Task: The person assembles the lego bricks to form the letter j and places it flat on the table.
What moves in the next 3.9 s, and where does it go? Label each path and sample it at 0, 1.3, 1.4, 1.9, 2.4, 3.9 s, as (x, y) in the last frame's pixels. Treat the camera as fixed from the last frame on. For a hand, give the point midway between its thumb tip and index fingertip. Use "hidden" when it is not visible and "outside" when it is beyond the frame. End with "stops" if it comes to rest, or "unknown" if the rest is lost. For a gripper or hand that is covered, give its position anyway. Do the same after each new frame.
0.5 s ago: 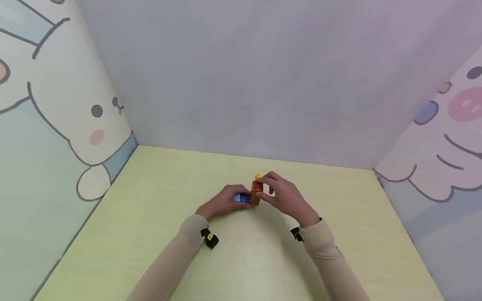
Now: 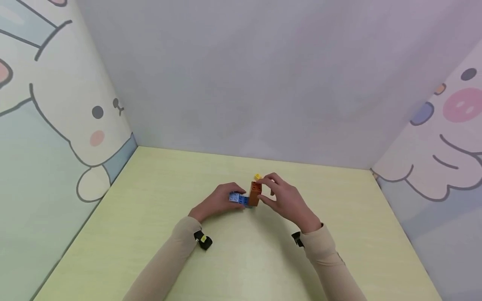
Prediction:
left hand: (245, 203) (235, 203) stops
right hand: (258, 193) (258, 185) (257, 185) (255, 188) (261, 181) (258, 177)

